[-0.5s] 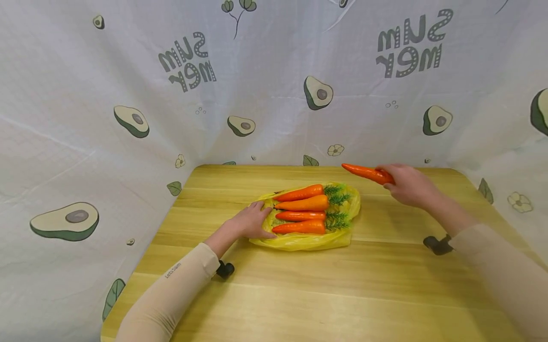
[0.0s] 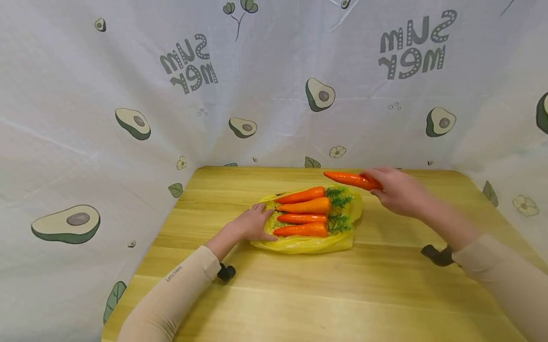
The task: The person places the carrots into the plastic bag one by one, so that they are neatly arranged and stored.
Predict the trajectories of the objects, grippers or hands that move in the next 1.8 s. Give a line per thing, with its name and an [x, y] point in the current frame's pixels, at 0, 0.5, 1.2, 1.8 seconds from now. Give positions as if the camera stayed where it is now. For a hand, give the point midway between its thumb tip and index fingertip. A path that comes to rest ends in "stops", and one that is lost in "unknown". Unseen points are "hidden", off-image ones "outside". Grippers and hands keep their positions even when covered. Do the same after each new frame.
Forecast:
orange carrot: [354, 181] [333, 192] [303, 211] hidden
right hand: [377, 184] [359, 195] [331, 213] unknown

